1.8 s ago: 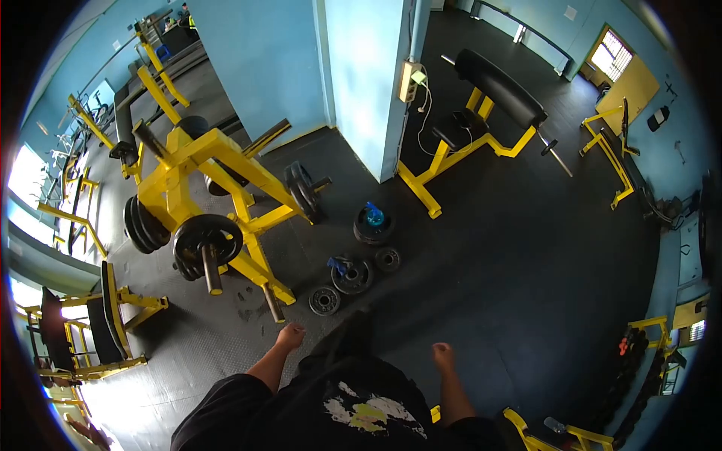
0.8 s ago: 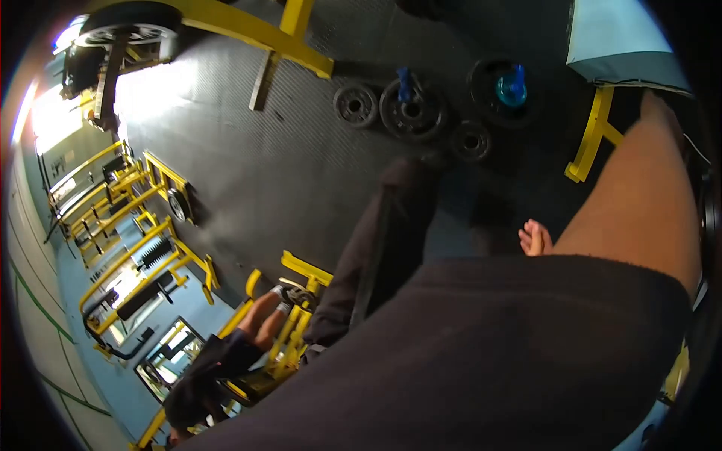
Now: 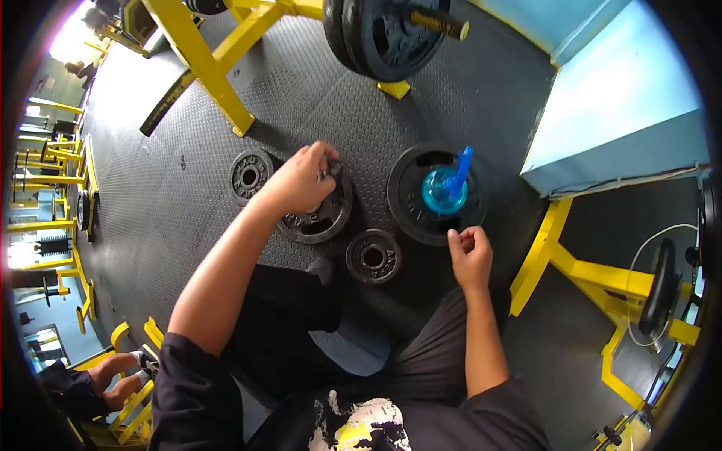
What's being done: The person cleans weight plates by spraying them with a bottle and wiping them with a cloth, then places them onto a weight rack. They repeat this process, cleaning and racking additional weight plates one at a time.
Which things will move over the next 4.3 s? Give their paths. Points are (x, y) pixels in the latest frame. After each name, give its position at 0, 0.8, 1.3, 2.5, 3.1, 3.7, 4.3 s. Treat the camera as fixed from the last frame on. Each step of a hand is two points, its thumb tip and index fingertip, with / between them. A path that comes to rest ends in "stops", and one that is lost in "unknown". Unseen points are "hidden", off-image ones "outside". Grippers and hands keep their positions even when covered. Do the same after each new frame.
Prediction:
blue spray bottle: (448, 187) (440, 203) (369, 282) (432, 236) (476, 190) stops
blue and grey cloth: (332, 170) (323, 165) (233, 143) (248, 179) (272, 193) (303, 215) (335, 218)
left hand: (331, 185)/(333, 157) (326, 192)/(318, 172) (179, 158)/(175, 155) (215, 193)/(200, 165) (247, 181)/(238, 149) (287, 198)/(291, 185) (228, 220)/(222, 201)
right hand: (452, 233)/(462, 241) (436, 189)/(446, 169) (343, 261)/(347, 246) (415, 216)/(439, 208) (473, 186)/(490, 183) (393, 251)/(406, 227) (328, 227)/(341, 198)

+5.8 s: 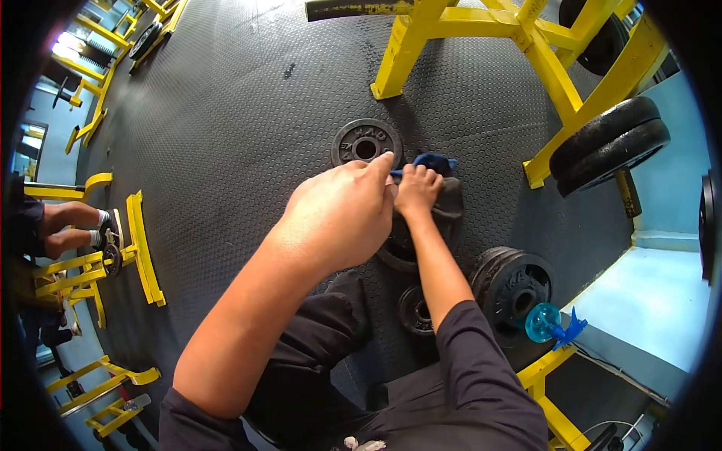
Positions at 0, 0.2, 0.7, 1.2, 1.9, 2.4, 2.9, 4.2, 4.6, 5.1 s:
blue and grey cloth: (439, 180) (418, 161) (407, 220) (440, 289) (437, 286) (444, 280) (417, 212) (398, 201) (399, 238) (423, 251)
black weight plate: (415, 229) (415, 229) (415, 229) (415, 229) (410, 223) (439, 253) (434, 217) (420, 223) (436, 230) (422, 225)
left hand: (387, 191)/(376, 161) (406, 192)/(401, 163) (436, 206)/(427, 182) (407, 272)/(414, 258) (406, 280)/(403, 264) (465, 259)/(435, 259) (444, 188)/(457, 217) (430, 183)/(432, 203) (468, 207)/(458, 214) (450, 221)/(432, 219)
right hand: (390, 179)/(410, 173) (377, 194)/(399, 168) (410, 275)/(404, 251) (480, 318)/(489, 279) (480, 314)/(470, 294) (476, 328)/(484, 285) (430, 254)/(437, 226) (421, 185)/(414, 176) (411, 259)/(408, 249) (442, 316)/(444, 301)

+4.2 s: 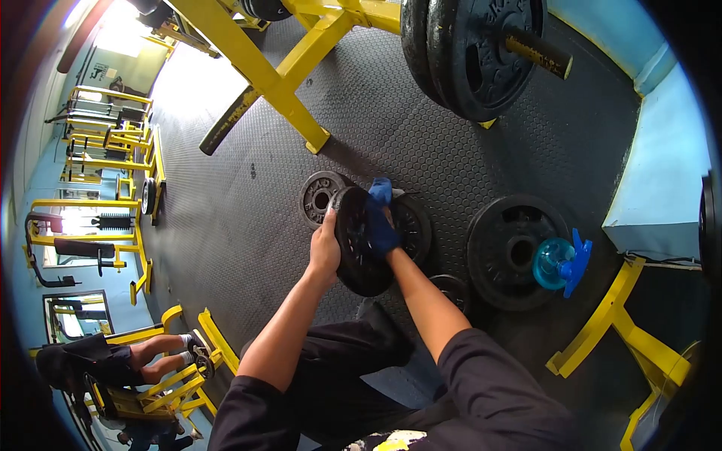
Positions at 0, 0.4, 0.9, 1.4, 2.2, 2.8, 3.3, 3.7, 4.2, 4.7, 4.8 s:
blue and grey cloth: (381, 220) (401, 249) (407, 253) (407, 246) stops
black weight plate: (359, 241) (367, 243) (359, 245) (325, 254) hidden hidden hidden hidden hidden hidden hidden
left hand: (330, 212)/(352, 222) (363, 212)/(371, 219) (365, 229)/(361, 234) (340, 253)/(340, 256) unknown
right hand: (364, 205)/(361, 198) (399, 266)/(397, 259) (425, 308)/(425, 294) (339, 395)/(350, 385) unknown

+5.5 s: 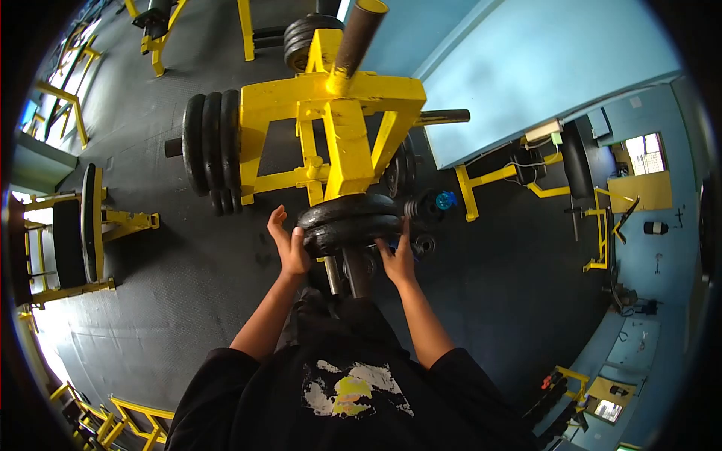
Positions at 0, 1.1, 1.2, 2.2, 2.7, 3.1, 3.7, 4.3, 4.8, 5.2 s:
blue spray bottle: (446, 201) (446, 201) (446, 201) (446, 201) (446, 201) (446, 201) (436, 228) (413, 266) (416, 261) (421, 257)
blue and grey cloth: (399, 246) (399, 246) (399, 246) (399, 246) (399, 246) (399, 246) (399, 246) (393, 244) (441, 235) (439, 222)
left hand: (298, 229)/(280, 209) (395, 314)/(384, 312) (396, 318)/(385, 316) (462, 266)/(459, 262) (482, 240)/(468, 232) (461, 205)/(448, 194) (440, 227)/(429, 221) (410, 263)/(401, 266) (412, 258)/(405, 263) (418, 252)/(410, 254)
right hand: (376, 242)/(410, 217) (477, 342)/(475, 341) (481, 334)/(478, 332) (521, 225)/(520, 226) (487, 193)/(484, 195) (471, 178)/(468, 180) (466, 210)/(464, 208) (410, 254)/(404, 254) (446, 234)/(438, 231) (452, 220)/(447, 216)

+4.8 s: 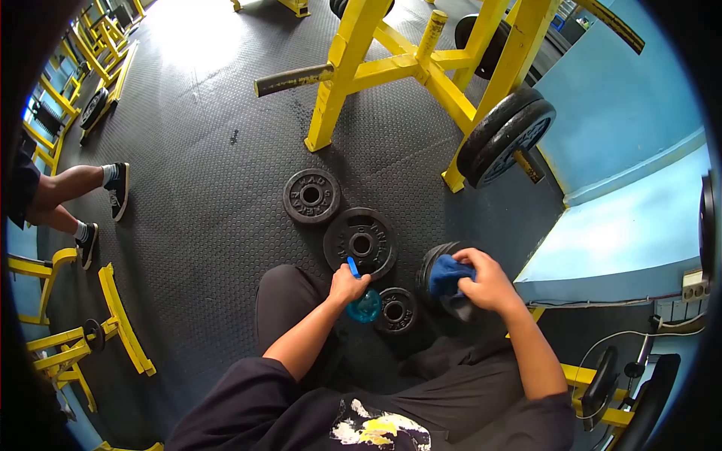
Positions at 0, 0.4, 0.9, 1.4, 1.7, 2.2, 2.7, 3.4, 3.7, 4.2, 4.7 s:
blue spray bottle: (361, 297) (373, 303) (400, 267) (428, 241) (426, 233) stops
blue and grey cloth: (450, 281) (476, 257) (472, 274) (480, 334) (463, 299) (443, 273) (442, 260) (450, 253) (446, 248) (408, 270) (374, 240)
left hand: (366, 277)/(349, 272) (381, 285)/(370, 277) (410, 259)/(402, 235) (436, 244)/(432, 210) (428, 254)/(427, 214) (436, 281)/(434, 263) (435, 276)/(436, 252) (441, 265)/(438, 252) (427, 245)/(434, 224) (371, 278)/(379, 263) (319, 231)/(317, 221)
right hand: (465, 278)/(460, 258) (504, 269)/(505, 248) (497, 278)/(513, 256) (478, 339)/(489, 326) (472, 302)/(477, 290) (467, 281)/(458, 272) (442, 259)/(434, 253) (461, 257)/(455, 247) (462, 261)/(465, 252) (431, 261)/(433, 253) (363, 241)/(383, 220)

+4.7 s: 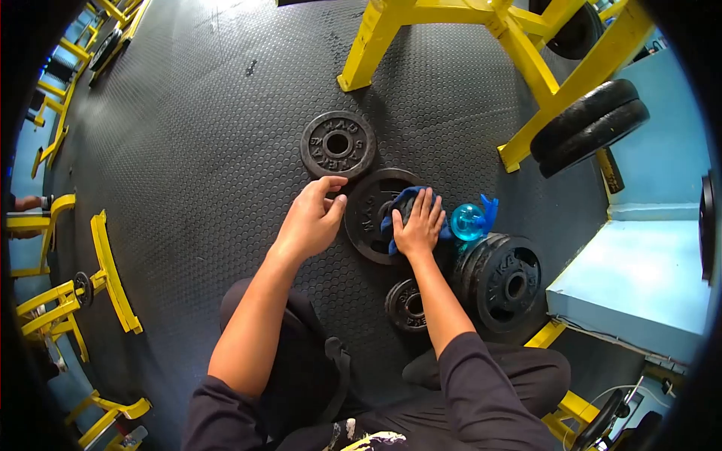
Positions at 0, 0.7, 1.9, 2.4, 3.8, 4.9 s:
blue and grey cloth: (411, 214) (401, 241) (416, 221) (350, 295) (546, 280) (364, 203)
black weight plate: (387, 215) (387, 215) (387, 215) (387, 215) (400, 233) (351, 199)
left hand: (343, 198)/(342, 182) (350, 165)/(356, 157) (344, 182)/(348, 171) (374, 216)/(375, 205) (418, 285)/(417, 260) (313, 180)/(352, 187)
right hand: (397, 213)/(426, 191) (376, 279)/(371, 246) (421, 224)/(443, 216) (356, 308)/(354, 294) (563, 281)/(559, 264) (346, 263)/(339, 235)

